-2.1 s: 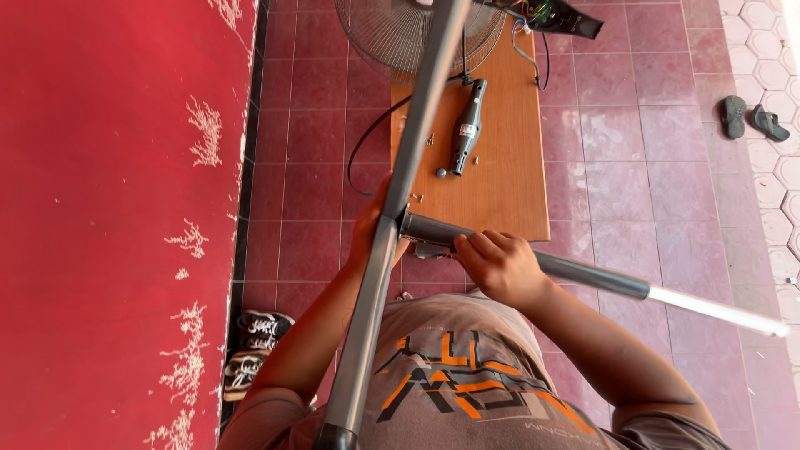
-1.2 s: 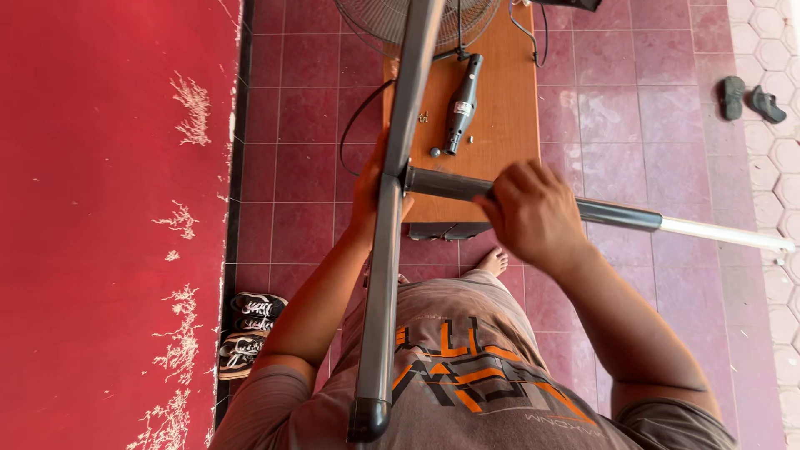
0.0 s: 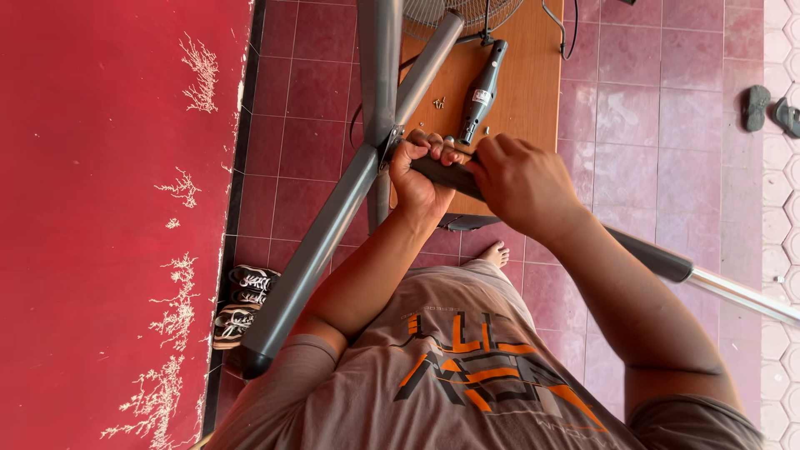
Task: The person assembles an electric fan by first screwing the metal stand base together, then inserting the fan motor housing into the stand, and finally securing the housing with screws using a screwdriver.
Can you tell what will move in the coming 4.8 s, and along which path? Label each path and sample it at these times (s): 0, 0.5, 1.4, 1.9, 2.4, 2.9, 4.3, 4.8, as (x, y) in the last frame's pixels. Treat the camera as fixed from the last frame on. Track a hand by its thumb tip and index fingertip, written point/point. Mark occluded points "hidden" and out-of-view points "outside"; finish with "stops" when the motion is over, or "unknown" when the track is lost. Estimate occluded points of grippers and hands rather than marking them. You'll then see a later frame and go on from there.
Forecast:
gray metal fan stand with cross base: (438, 172) (427, 171) (424, 168) (425, 171) (424, 169) (411, 158) (416, 179) (411, 189)
black-handled screwdriver: (462, 151) (443, 157) (441, 151) (444, 152) (440, 148) (448, 189) (430, 172) (428, 192)
left hand: (421, 147)/(420, 150) (421, 152)/(419, 152) (418, 150)/(415, 150) (421, 155)/(414, 155) (418, 149)/(412, 150) (384, 123)/(389, 134) (411, 162)/(409, 166) (399, 166)/(405, 174)
right hand: (469, 167)/(486, 162) (445, 168)/(458, 161) (445, 158)/(465, 158) (443, 162)/(457, 155) (437, 158)/(446, 161) (454, 199)/(471, 192) (424, 183)/(442, 178) (419, 199)/(440, 202)

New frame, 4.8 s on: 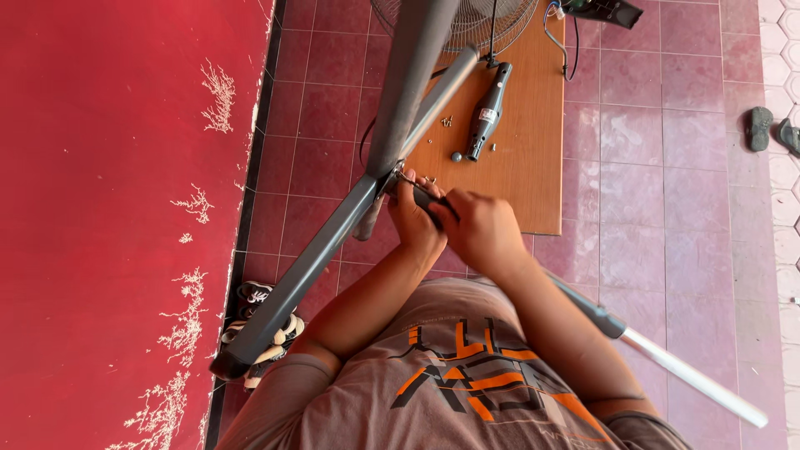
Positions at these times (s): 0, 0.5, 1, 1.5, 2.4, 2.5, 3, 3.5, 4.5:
gray metal fan stand with cross base: (422, 200) (420, 216) (419, 192) (413, 188) (416, 191) (416, 192) (416, 193) (419, 199) (425, 209)
black-handled screwdriver: (440, 200) (439, 219) (436, 171) (430, 171) (435, 175) (437, 176) (437, 178) (440, 182) (444, 191)
left hand: (411, 178)/(416, 186) (404, 194)/(410, 202) (412, 172)/(410, 173) (400, 176)/(405, 172) (405, 182)/(408, 178) (404, 183)/(409, 179) (404, 184)/(408, 181) (404, 189)/(408, 184) (409, 200)/(413, 194)
right hand: (431, 207)/(452, 210) (432, 228)/(451, 228) (433, 179)/(457, 184) (426, 177)/(450, 181) (430, 182)/(451, 184) (431, 181)/(451, 184) (430, 185)/(453, 190) (435, 187)/(443, 192) (436, 200)/(449, 210)

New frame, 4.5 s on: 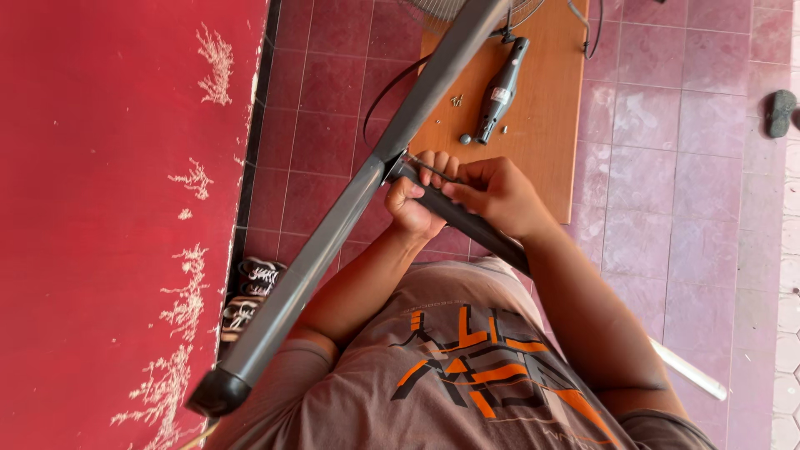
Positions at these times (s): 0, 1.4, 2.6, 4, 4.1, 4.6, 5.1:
gray metal fan stand with cross base: (431, 200) (423, 225) (440, 240) (428, 375) (436, 373) (497, 393) (490, 405)
black-handled screwdriver: (452, 181) (456, 212) (503, 185) stops
left hand: (415, 190)/(419, 183) (404, 212)/(405, 206) (402, 233)/(401, 225) (435, 379)/(429, 374) (448, 378)/(443, 373) (508, 376)/(512, 367) (497, 396)/(495, 385)
right hand: (444, 191)/(457, 202) (482, 225)/(478, 222) (520, 286)/(516, 246) outside outside (507, 402)/(512, 394) (499, 443)/(497, 432)

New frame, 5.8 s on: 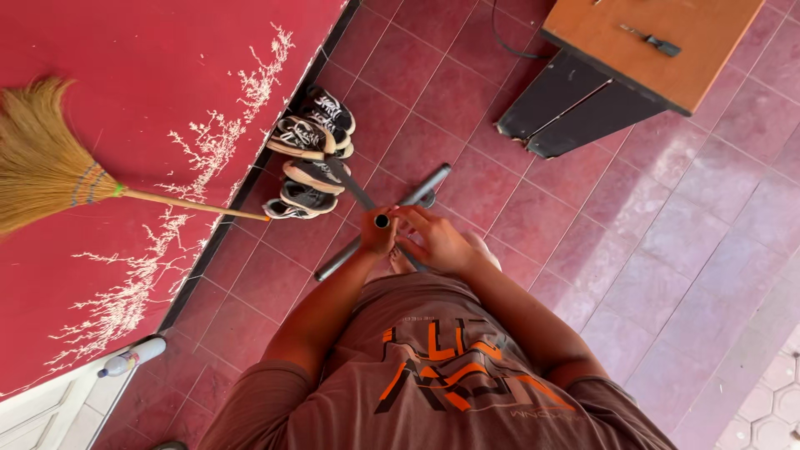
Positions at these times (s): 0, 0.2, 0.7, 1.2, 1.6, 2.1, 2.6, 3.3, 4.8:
gray metal fan stand with cross base: (381, 221) (358, 224) (347, 225) (358, 227) (357, 228) (377, 217) (389, 212) (415, 166) (509, 72)
round dark plastic base cover: (426, 199) (426, 199) (426, 199) (426, 199) (426, 199) (435, 199) (443, 184) (480, 129) (493, 94)
left hand: (397, 211)/(399, 215) (369, 206)/(364, 221) (353, 209)/(349, 228) (365, 212)/(361, 230) (371, 214)/(364, 230) (389, 206)/(381, 221) (404, 207)/(396, 220) (437, 147)/(427, 159) (550, 44)/(552, 50)
right hand: (399, 240)/(392, 211) (394, 239)/(389, 216) (378, 236)/(377, 221) (394, 231)/(395, 221) (418, 201)/(425, 194) (430, 196)/(443, 166) (436, 183)/(446, 170) (531, 100)/(506, 103) (584, 14)/outside

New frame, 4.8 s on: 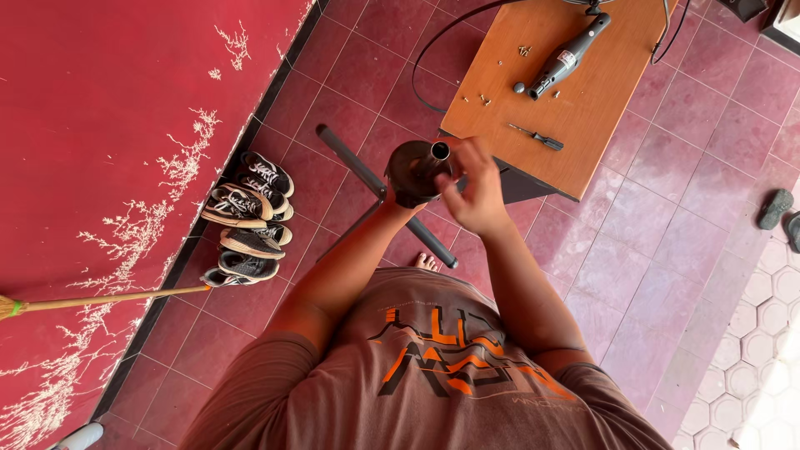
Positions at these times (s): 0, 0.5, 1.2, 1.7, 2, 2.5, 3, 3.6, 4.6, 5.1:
gray metal fan stand with cross base: (402, 190) (385, 196) (361, 217) (348, 225) (369, 203) (369, 203) (370, 206) (386, 203) (394, 173) (409, 173)
round dark plastic base cover: (414, 171) (388, 179) (375, 214) (366, 223) hidden hidden hidden hidden (415, 148) (449, 123)
left hand: (436, 166)/(440, 168) (416, 184)/(412, 162) (386, 248)/(358, 196) (368, 223)/(374, 210) (394, 212)/(391, 196) (389, 200)/(386, 196) (379, 215)/(387, 203) (384, 204)/(390, 194) (400, 171)/(396, 166) (412, 184)/(412, 176)
right hand: (441, 173)/(442, 150) (400, 159)/(412, 152) (370, 174)/(387, 174) (355, 183)/(369, 179) (354, 182)/(369, 178) (367, 191)/(376, 180) (367, 211)/(375, 200) (384, 213)/(390, 200) (512, 118)/(522, 111) (545, 57)/(597, 48)

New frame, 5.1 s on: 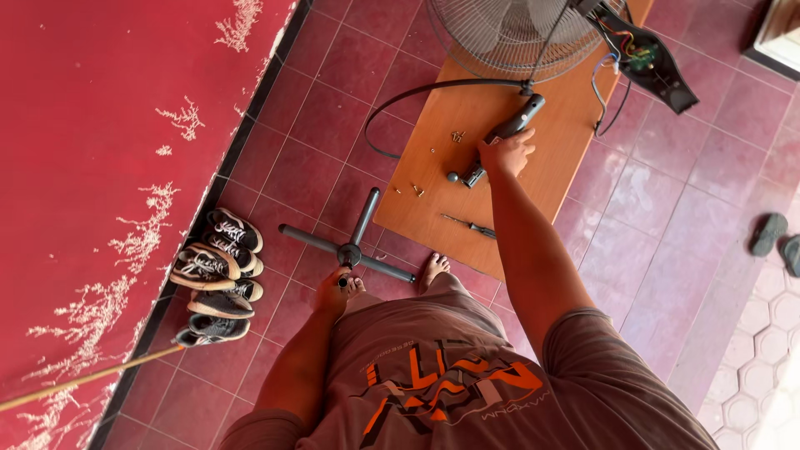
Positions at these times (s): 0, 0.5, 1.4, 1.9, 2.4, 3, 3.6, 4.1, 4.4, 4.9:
gray metal fan stand with cross base: (346, 264) (348, 271) (352, 258) (353, 257) (345, 272) (354, 323) (363, 400) (400, 439) (457, 429) (572, 408)
round dark plastic base cover: (349, 255) (349, 255) (349, 255) (349, 255) (339, 287) (353, 373) outside outside outside outside
gray tapered plastic fan housing: (505, 135) (505, 132) (521, 126) (472, 188) (394, 265) (392, 335) (422, 415) (458, 445) outside (621, 439)
left hand: (349, 276)/(350, 266) (351, 278)/(351, 269) (354, 270)/(355, 258) (356, 268)/(356, 259) (349, 278)/(347, 270) (359, 329)/(356, 321) (366, 401)/(363, 394) (407, 441)/(403, 434) (466, 433)/(462, 425) (571, 408)/(566, 400)
right hand: (478, 142)/(533, 131) (487, 141)/(525, 137) (502, 155)/(512, 115) (459, 223)/(457, 199) (392, 304)/(388, 271) (397, 387)/(404, 348) outside/(438, 430) outside outside outside

